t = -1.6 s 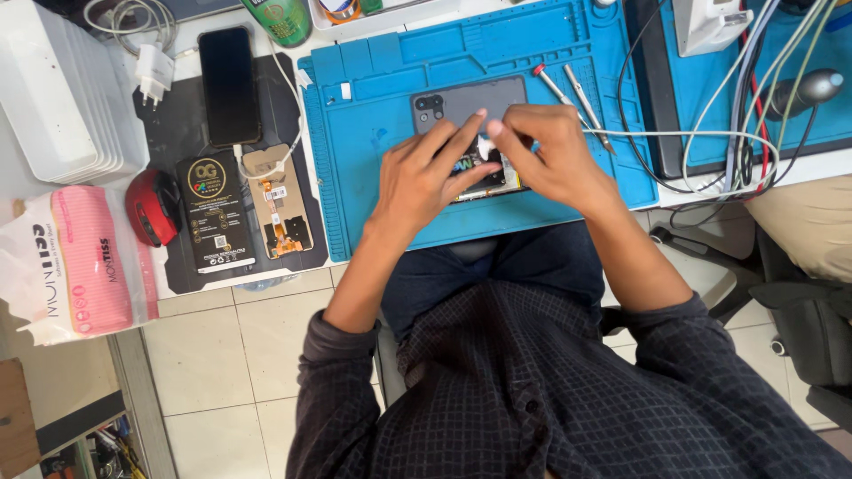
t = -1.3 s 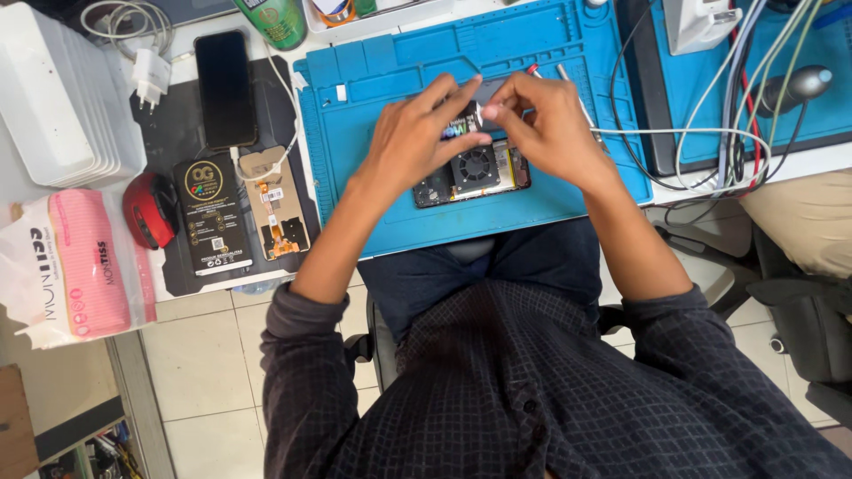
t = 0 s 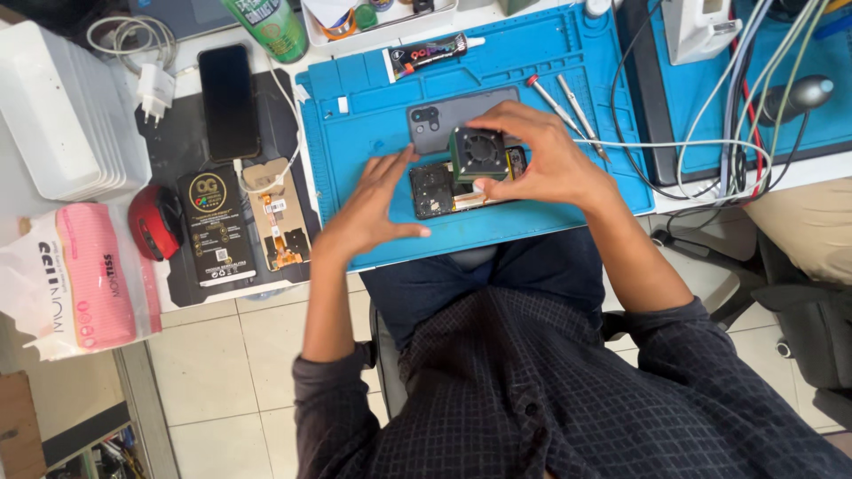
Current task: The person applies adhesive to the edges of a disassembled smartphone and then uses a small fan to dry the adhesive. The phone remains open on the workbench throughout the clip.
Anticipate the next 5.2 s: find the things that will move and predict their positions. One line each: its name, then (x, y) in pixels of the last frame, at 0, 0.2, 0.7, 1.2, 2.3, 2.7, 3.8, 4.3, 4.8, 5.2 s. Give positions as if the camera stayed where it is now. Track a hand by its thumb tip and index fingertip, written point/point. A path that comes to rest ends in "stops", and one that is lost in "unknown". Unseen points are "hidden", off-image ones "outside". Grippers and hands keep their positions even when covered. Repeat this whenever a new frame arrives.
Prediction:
small square fan with white cable: (479, 153) (465, 150) (458, 142) (444, 167) (444, 185) (459, 149) (454, 148) (443, 179) (436, 194) (471, 145)
left hand: (429, 239)/(409, 139) (442, 228)/(419, 148) (450, 221)/(430, 151) (448, 219)/(427, 158) (442, 221)/(430, 158) (449, 222)/(431, 153) (449, 221)/(428, 155) (446, 220)/(429, 163) (441, 221)/(431, 162) (448, 222)/(431, 152)
right hand: (481, 187)/(469, 124) (469, 181)/(459, 119) (463, 175)/(454, 112) (453, 198)/(438, 138) (455, 209)/(437, 153) (463, 182)/(458, 118) (455, 182)/(450, 119) (453, 208)/(434, 149) (448, 219)/(427, 162) (476, 175)/(468, 112)

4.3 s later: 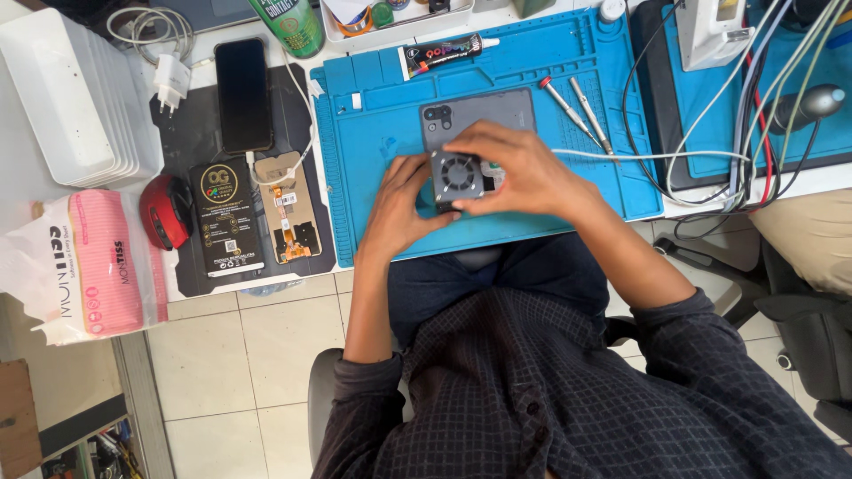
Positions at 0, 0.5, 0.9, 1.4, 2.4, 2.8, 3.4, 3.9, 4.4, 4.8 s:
small square fan with white cable: (457, 176) (448, 191) (485, 143) (540, 134) (452, 179) (460, 147) (454, 168) (449, 174) (445, 189) (450, 178)
right hand: (462, 207)/(445, 148) (457, 218)/(438, 162) (486, 176)/(480, 113) (533, 165)/(538, 106) (459, 209)/(442, 152) (462, 177)/(454, 115) (458, 201)/(443, 141) (455, 206)/(438, 143) (454, 219)/(434, 162) (456, 211)/(441, 152)

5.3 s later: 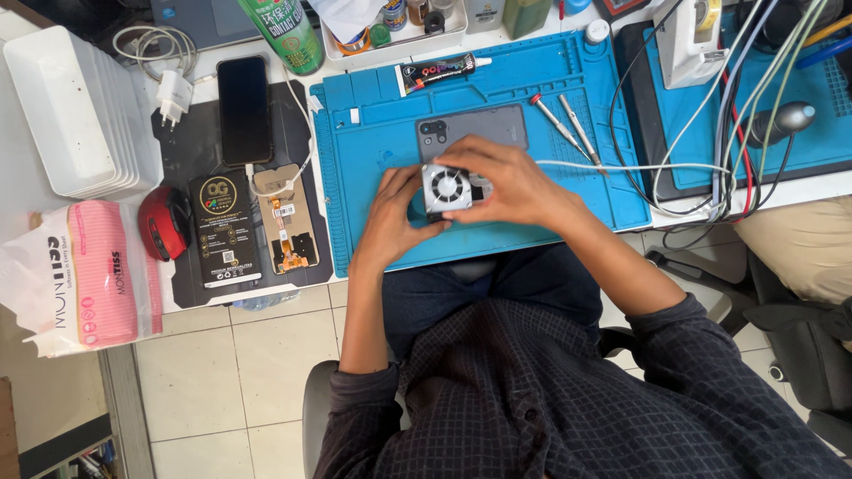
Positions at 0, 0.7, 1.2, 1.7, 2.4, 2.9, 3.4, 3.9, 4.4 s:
small square fan with white cable: (446, 188) (436, 202) (471, 149) (527, 141) (488, 189) (449, 177) (453, 157) (439, 195) (439, 183)
right hand: (453, 217)/(436, 160) (447, 227)/(427, 174) (471, 182)/(467, 121) (523, 170)/(524, 114) (494, 220)/(480, 168) (454, 208)/(439, 150) (454, 189)/(446, 128) (446, 224)/(427, 168) (444, 213)/(428, 155)

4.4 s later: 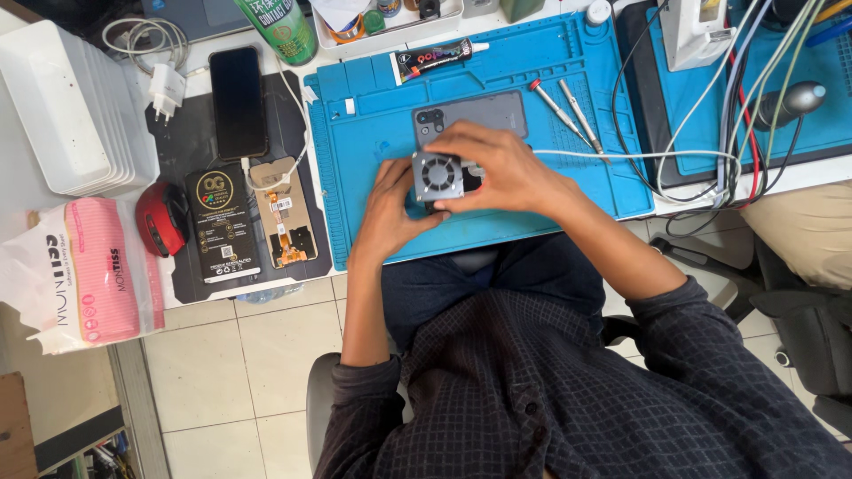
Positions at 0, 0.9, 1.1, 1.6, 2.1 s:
small square fan with white cable: (437, 176) (435, 177) (442, 152) (445, 154) (440, 176)
right hand: (442, 205)/(425, 147) (441, 208)/(425, 147) (441, 190)/(435, 125) (448, 190)/(436, 128) (446, 206)/(429, 147)

